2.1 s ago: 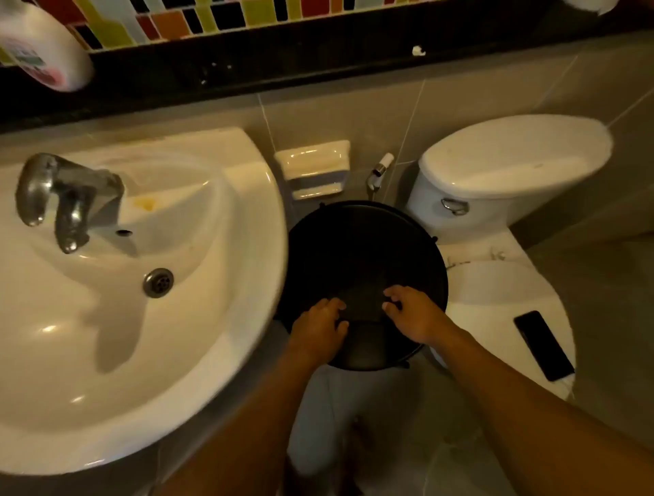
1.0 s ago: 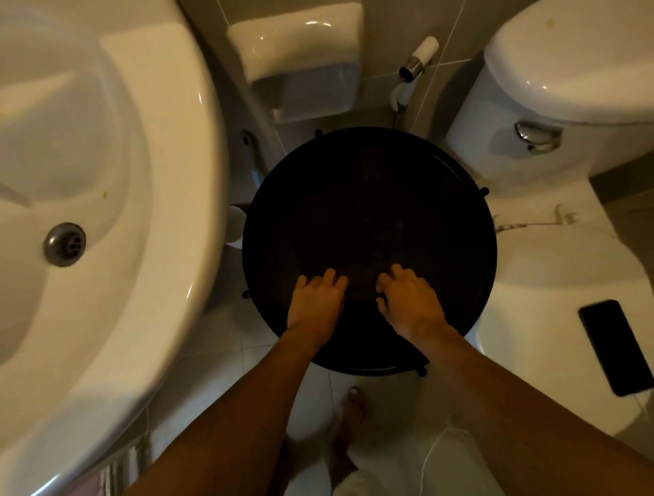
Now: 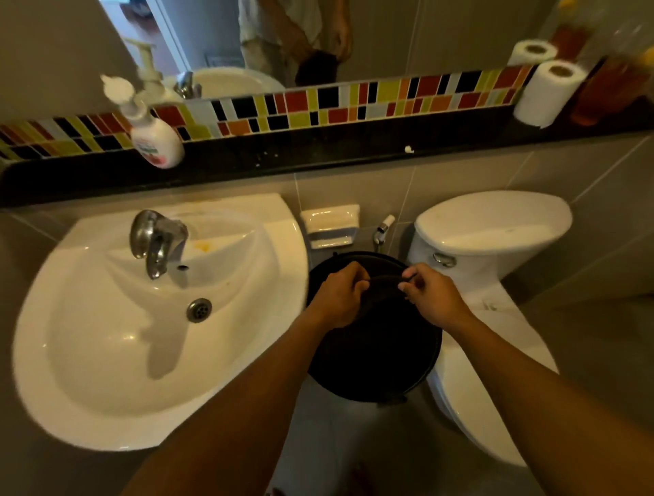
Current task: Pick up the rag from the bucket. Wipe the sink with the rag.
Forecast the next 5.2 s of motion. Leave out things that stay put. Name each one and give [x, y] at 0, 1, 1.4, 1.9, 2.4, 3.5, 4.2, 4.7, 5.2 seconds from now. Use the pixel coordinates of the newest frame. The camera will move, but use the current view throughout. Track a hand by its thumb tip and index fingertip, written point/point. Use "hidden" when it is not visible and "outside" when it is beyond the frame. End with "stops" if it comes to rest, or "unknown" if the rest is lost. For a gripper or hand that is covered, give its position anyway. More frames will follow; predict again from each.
dark rag: [382, 300] [335, 250] [349, 268] [357, 261] [354, 236] [306, 272] [234, 252] [204, 238] [217, 238]
left hand: [365, 281]/[368, 283] [332, 216]/[336, 193] [350, 229]/[353, 228] [355, 225]/[355, 224] [327, 175]/[329, 173] [236, 231]/[237, 230] [148, 261]/[155, 261] [100, 278]/[93, 263] [64, 295]/[51, 270]
right hand: [401, 285]/[403, 279] [347, 211]/[342, 208] [360, 224]/[353, 223] [373, 220]/[371, 223] [412, 192]/[420, 192] [332, 260]/[337, 262] [232, 212]/[230, 221] [184, 225]/[188, 234] [196, 262]/[201, 239]

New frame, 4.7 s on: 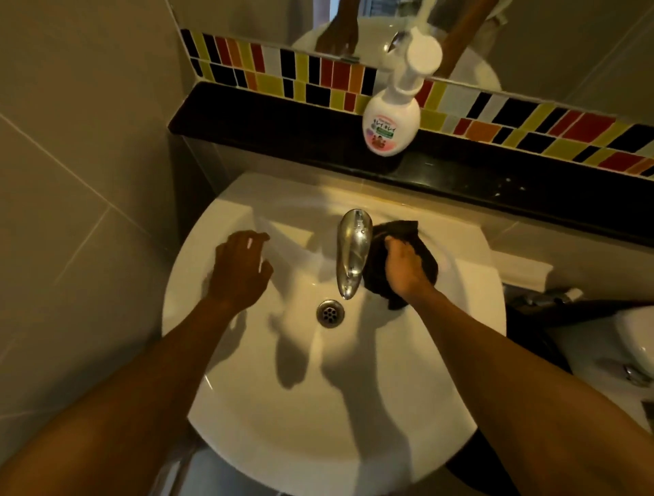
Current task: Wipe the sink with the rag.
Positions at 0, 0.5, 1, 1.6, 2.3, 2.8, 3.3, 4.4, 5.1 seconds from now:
dark rag: [399, 260] [393, 254] [382, 253] [392, 264] [399, 260] [400, 265] [395, 279] [296, 293] [305, 239]
left hand: [269, 259]/[264, 237] [224, 260]/[217, 227] [220, 259]/[218, 227] [218, 262]/[217, 226] [218, 262]/[223, 229] [220, 261]/[224, 228] [219, 261]/[224, 228] stops
right hand: [386, 238]/[377, 245] [361, 271]/[373, 246] [373, 264]/[380, 241] [374, 267]/[375, 250] [383, 252]/[385, 240] [399, 258]/[399, 244] [402, 301]/[399, 277] [309, 287]/[311, 268] [294, 252]/[295, 236]

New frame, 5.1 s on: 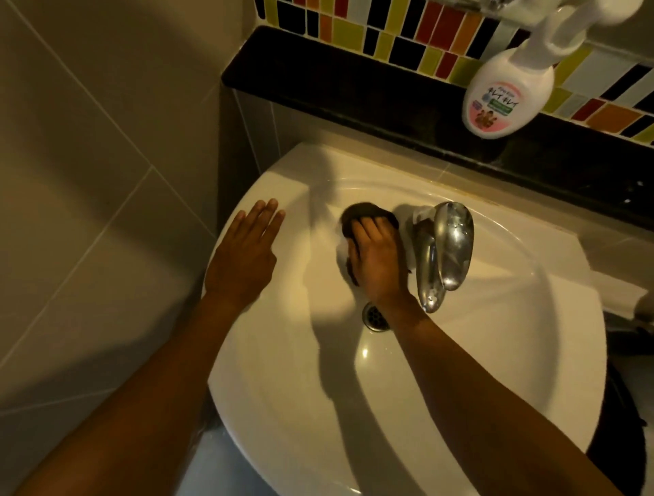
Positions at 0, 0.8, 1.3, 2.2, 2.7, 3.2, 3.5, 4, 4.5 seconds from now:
dark rag: [368, 230] [385, 245] [354, 229] [367, 241] [378, 220] [370, 236] [408, 283] [462, 279] [486, 290]
right hand: [354, 244]/[355, 226] [386, 248]/[369, 231] [346, 252]/[343, 228] [359, 254]/[355, 238] [370, 225]/[380, 201] [369, 248]/[358, 229] [409, 292]/[419, 272] [447, 237]/[441, 226] [498, 298]/[492, 266]

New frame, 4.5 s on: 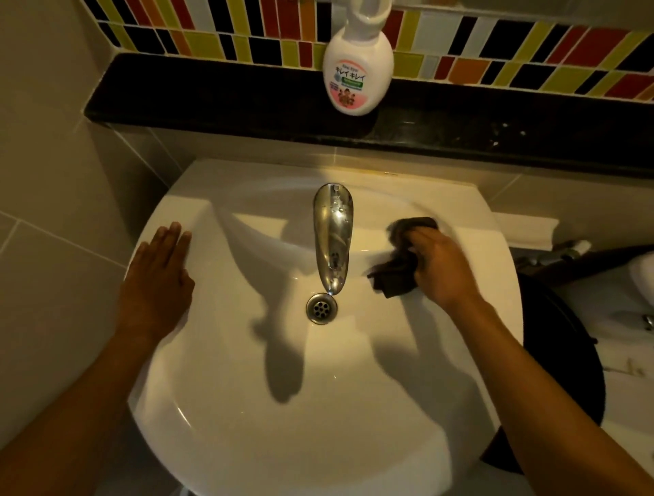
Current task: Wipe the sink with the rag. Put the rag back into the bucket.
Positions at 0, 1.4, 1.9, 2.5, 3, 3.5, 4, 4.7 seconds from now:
dark rag: [403, 258] [346, 369] [400, 312] [426, 243] [509, 208] [547, 199] [506, 189] [491, 201]
left hand: [182, 270]/[176, 230] [182, 272]/[179, 232] [239, 265]/[217, 230] [322, 161]/[330, 134] [491, 159]/[497, 95] [490, 120]/[466, 106] [380, 140]/[371, 145] [463, 74]/[427, 77]
right hand: [414, 263]/[402, 234] [340, 370]/[338, 349] [390, 302]/[390, 280] [427, 208]/[420, 196] [557, 107]/[525, 115] [651, 41]/[651, 31] outside outside/[615, 81]

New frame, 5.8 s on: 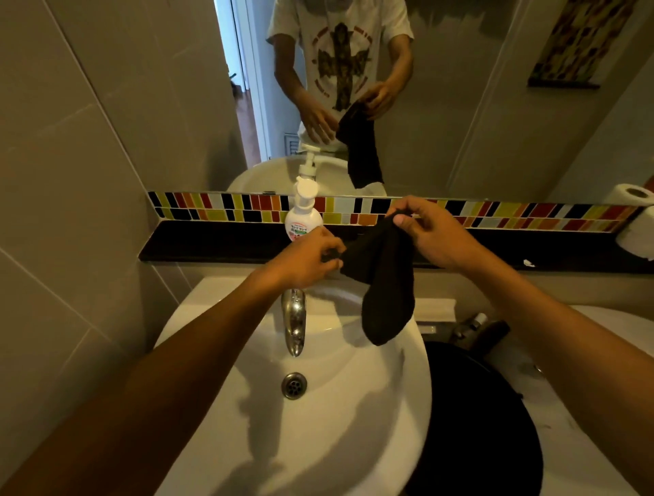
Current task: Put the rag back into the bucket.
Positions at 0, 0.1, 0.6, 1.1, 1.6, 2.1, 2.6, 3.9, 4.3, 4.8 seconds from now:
dark rag: [386, 274] [393, 281] [447, 273] [450, 234] [434, 335] [474, 331] [509, 365] [467, 413] [456, 433] [456, 434]
left hand: [342, 264]/[346, 255] [339, 254]/[337, 251] [406, 276]/[394, 228] [413, 190]/[422, 186] [412, 271]/[403, 289] [460, 319]/[438, 295] [491, 356]/[483, 337] [443, 422]/[442, 418] [433, 457]/[432, 452] [437, 456]/[427, 447]
right hand: [397, 217]/[385, 217] [415, 224]/[405, 225] [456, 219]/[444, 220] [515, 182]/[512, 165] [452, 298]/[447, 310] [512, 306]/[496, 297] [538, 377]/[528, 360] [506, 435]/[495, 432] [488, 476]/[486, 464] [485, 464]/[485, 461]

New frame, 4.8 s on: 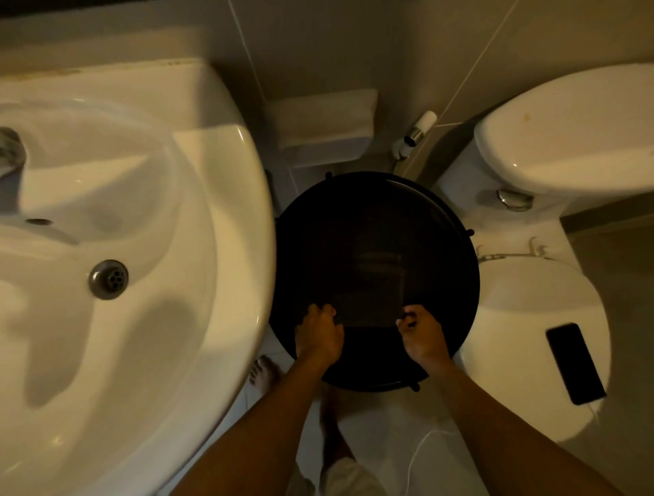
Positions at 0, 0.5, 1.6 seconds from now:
left hand: [339, 323]/[332, 311] [352, 320]/[345, 309] [162, 437]/[148, 359]
right hand: [401, 321]/[403, 315] [409, 293]/[400, 293] [201, 364]/[218, 284]

